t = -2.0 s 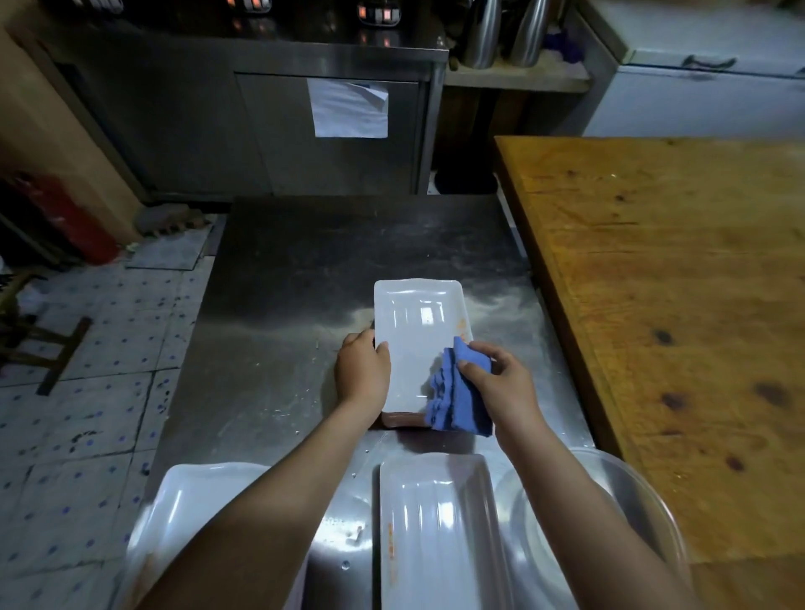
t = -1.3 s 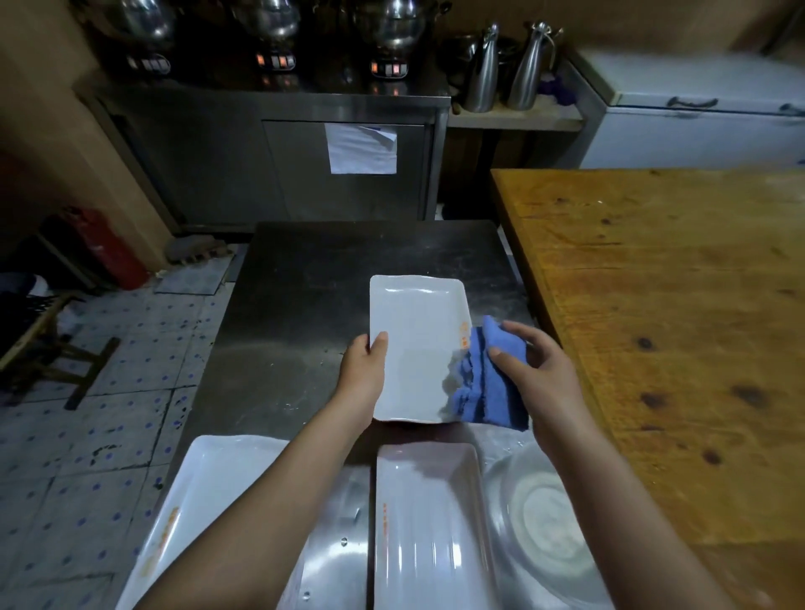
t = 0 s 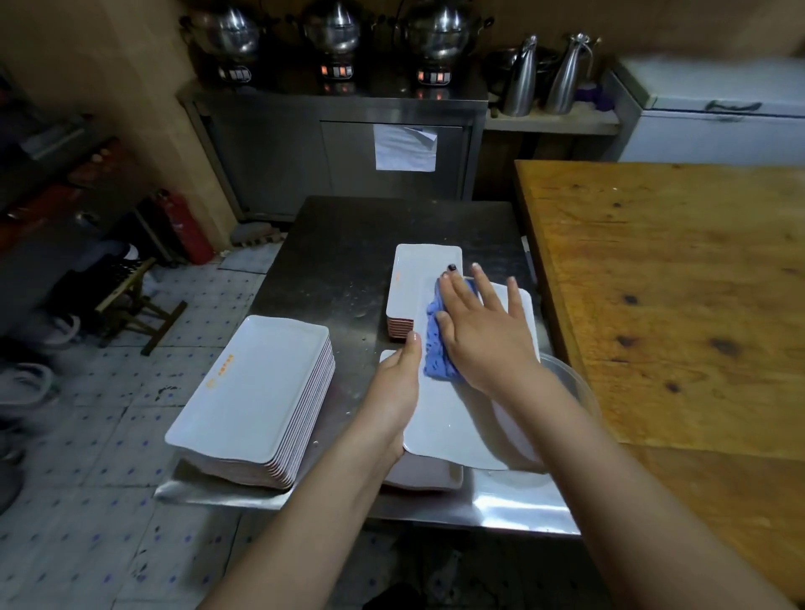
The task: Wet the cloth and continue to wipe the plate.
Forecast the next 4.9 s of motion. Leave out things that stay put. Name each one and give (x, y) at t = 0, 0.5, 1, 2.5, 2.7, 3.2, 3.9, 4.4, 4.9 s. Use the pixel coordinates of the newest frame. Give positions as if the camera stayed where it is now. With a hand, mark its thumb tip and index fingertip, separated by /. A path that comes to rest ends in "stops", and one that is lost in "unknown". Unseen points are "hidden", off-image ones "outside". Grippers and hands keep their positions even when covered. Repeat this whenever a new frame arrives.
blue cloth: (445, 330) (442, 315) (455, 336) (402, 337) (379, 336) (398, 337) (430, 339) (467, 362) (463, 392)
white rectangular plate: (475, 374) (474, 378) (442, 348) (390, 318) (397, 325) (403, 334) (401, 340) (414, 393) (420, 415)
left hand: (412, 329)/(443, 341) (422, 329)/(449, 336) (399, 314)/(423, 330) (334, 278)/(356, 296) (342, 289)/(365, 304) (346, 298)/(369, 315) (345, 307)/(368, 320) (370, 360)/(388, 377) (378, 394)/(383, 419)
right hand: (442, 303)/(446, 265) (436, 292)/(438, 251) (455, 317)/(467, 276) (399, 330)/(411, 289) (379, 319)/(382, 281) (399, 324)/(406, 283) (432, 330)/(446, 308) (480, 333)/(485, 316) (470, 367)/(476, 347)

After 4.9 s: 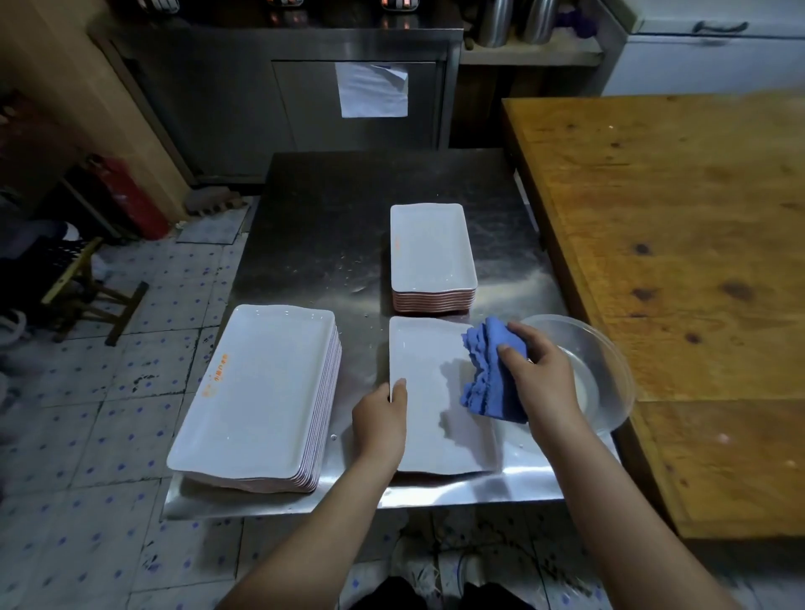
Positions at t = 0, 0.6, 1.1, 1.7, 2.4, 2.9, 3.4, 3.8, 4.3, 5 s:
blue cloth: (494, 370) (484, 355) (483, 268) (463, 260) (498, 260) (568, 293) (637, 306) (644, 307) (651, 303) (645, 309)
white rectangular plate: (431, 248) (431, 248) (431, 248) (429, 222) (423, 218) (499, 224) (608, 224) (634, 211) (651, 203) (652, 236)
left hand: (397, 378)/(405, 404) (399, 376)/(394, 378) (399, 255)/(394, 254) (393, 255)/(390, 256) (379, 239)/(373, 244) (431, 243)/(438, 257) (499, 239)/(501, 262) (517, 231)/(524, 222) (530, 224)/(523, 207) (540, 243)/(539, 225)
right hand: (500, 343)/(504, 320) (482, 331)/(507, 309) (479, 245)/(495, 234) (462, 240)/(474, 233) (501, 237)/(511, 230) (574, 265)/(580, 256) (649, 275)/(654, 267) (656, 275)/(669, 265) (660, 273)/(677, 258) (655, 278)/(671, 264)

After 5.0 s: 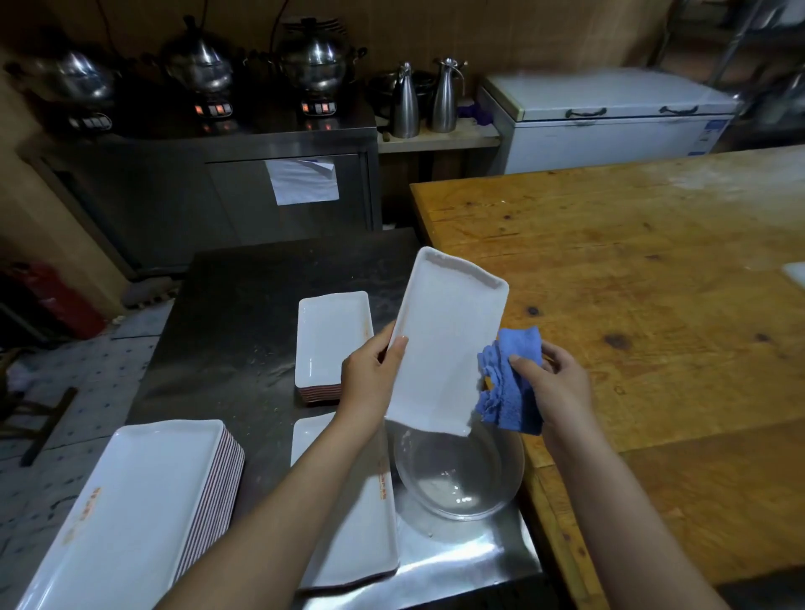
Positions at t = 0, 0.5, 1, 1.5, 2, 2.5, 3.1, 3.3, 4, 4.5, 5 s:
blue cloth: (509, 381) (485, 359) (324, 392) (270, 408) (281, 390) (308, 359) (320, 387) (272, 413) (312, 369) (313, 378) (298, 406)
white rectangular plate: (444, 342) (413, 363) (332, 375) (308, 382) (279, 391) (290, 405) (291, 405) (291, 400) (271, 398) (279, 400) (268, 401)
left hand: (401, 334)/(404, 315) (372, 361)/(382, 359) (282, 369)/(313, 368) (241, 371)/(276, 371) (210, 373)/(239, 382) (231, 387)/(256, 392) (232, 382)/(259, 393) (230, 382)/(256, 395) (209, 378)/(230, 387) (219, 378)/(242, 387) (209, 383)/(230, 395)
right hand: (510, 353)/(525, 337) (486, 329)/(499, 313) (313, 368)/(332, 336) (255, 400)/(260, 348) (279, 382)/(292, 328) (306, 348)/(311, 304) (319, 384)/(337, 336) (266, 408)/(278, 350) (313, 369)/(326, 328) (317, 379)/(327, 331) (292, 413)/(301, 363)

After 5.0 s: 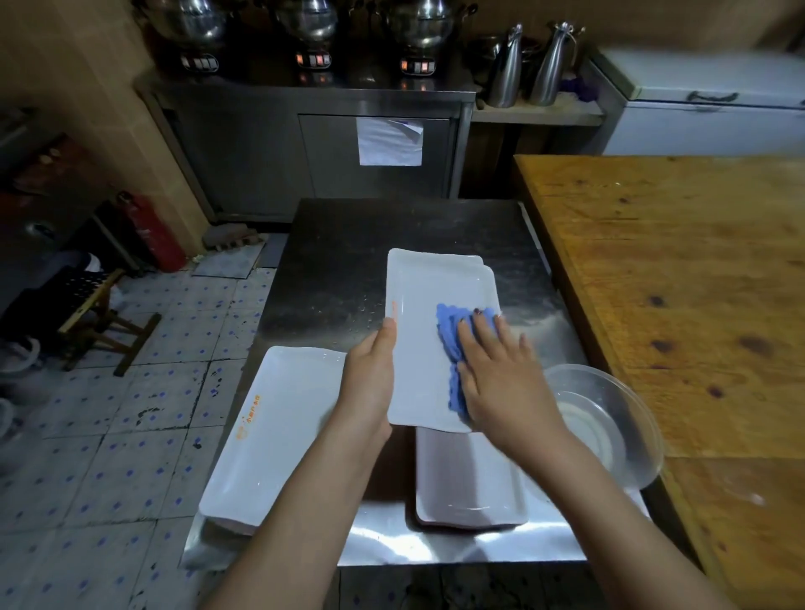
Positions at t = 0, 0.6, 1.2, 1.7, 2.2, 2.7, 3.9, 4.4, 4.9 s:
blue cloth: (462, 352) (481, 360) (500, 404) (520, 410) (523, 423) (510, 420) (487, 325) (499, 329) (526, 334)
white rectangular plate: (447, 341) (454, 358) (471, 386) (464, 413) (465, 443) stops
left hand: (392, 314)/(414, 329) (398, 331)/(423, 343) (416, 364)/(443, 372) (418, 393)/(442, 403) (427, 438)/(434, 444) (428, 437)/(413, 438) (413, 310)/(410, 309) (426, 293)/(415, 305) (417, 297)/(421, 293)
right hand: (462, 357)/(462, 312) (481, 368)/(483, 333) (494, 388)/(513, 360) (520, 377)/(512, 385) (516, 392)/(515, 396) (507, 392)/(505, 395) (489, 305)/(488, 309) (500, 305)/(497, 308) (527, 307)/(526, 308)

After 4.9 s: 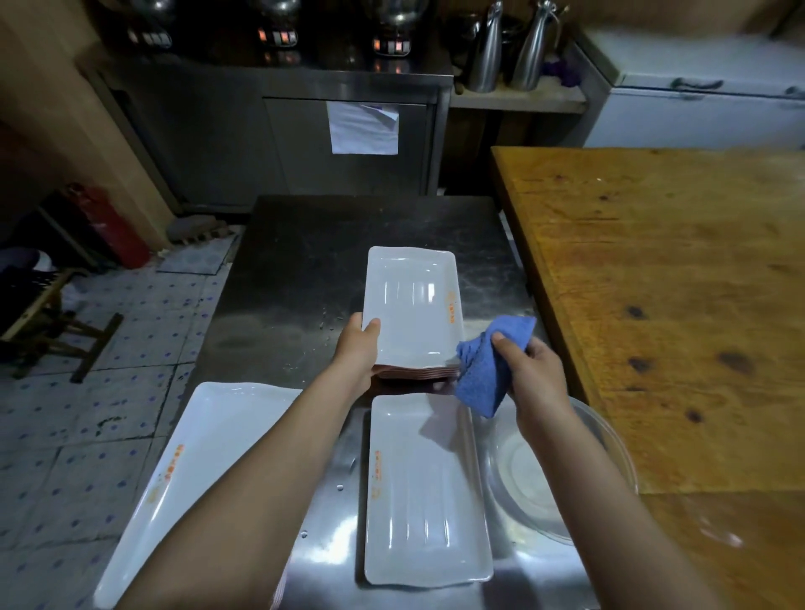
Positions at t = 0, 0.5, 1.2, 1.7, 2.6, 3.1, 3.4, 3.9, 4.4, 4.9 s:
blue cloth: (491, 365) (576, 389) (657, 425) (656, 422) (538, 379) (384, 416) (364, 409) (366, 367) (363, 335) (399, 318)
white rectangular plate: (411, 308) (505, 345) (720, 380) (719, 378) (562, 401) (398, 470) (347, 478) (347, 512) (329, 520) (297, 564)
left hand: (374, 318)/(379, 313) (415, 322)/(419, 314) (502, 331)/(511, 318) (506, 334)/(508, 318) (438, 354)/(448, 345) (351, 364)/(363, 361) (349, 373)/(353, 363) (367, 406)/(372, 367) (353, 406)/(361, 369) (341, 426)/(354, 390)
right hand: (493, 334)/(491, 335) (578, 345)/(572, 353) (658, 385)/(654, 390) (659, 380)/(657, 386) (532, 346)/(526, 332) (382, 378)/(390, 329) (356, 370)/(350, 310) (366, 346)/(359, 292) (361, 337)/(358, 285) (405, 331)/(409, 280)

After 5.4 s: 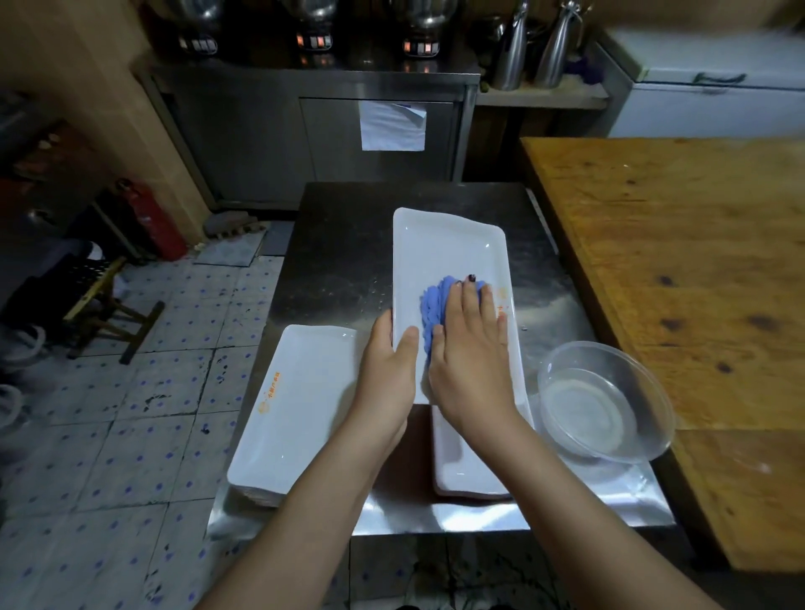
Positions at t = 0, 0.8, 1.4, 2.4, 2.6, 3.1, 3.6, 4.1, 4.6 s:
blue cloth: (445, 312) (469, 329) (459, 327) (500, 306) (499, 345) (529, 329) (539, 368) (539, 394) (526, 403)
white rectangular plate: (454, 309) (447, 312) (470, 331) (497, 330) (490, 322) (508, 334) (488, 347) (481, 411) (485, 417)
left hand: (410, 324)/(415, 297) (398, 310)/(403, 299) (424, 333)/(434, 316) (442, 325)/(446, 313) (435, 321)/(439, 308) (462, 337)/(472, 325) (443, 349)/(450, 337) (433, 408)/(447, 408) (435, 418)/(421, 419)
right hand: (440, 326)/(459, 275) (468, 341)/(478, 293) (462, 339)/(465, 293) (514, 298)/(515, 260) (505, 365)/(506, 313) (553, 340)/(559, 308) (539, 346)/(533, 352) (531, 372)/(523, 376) (515, 383)/(517, 385)

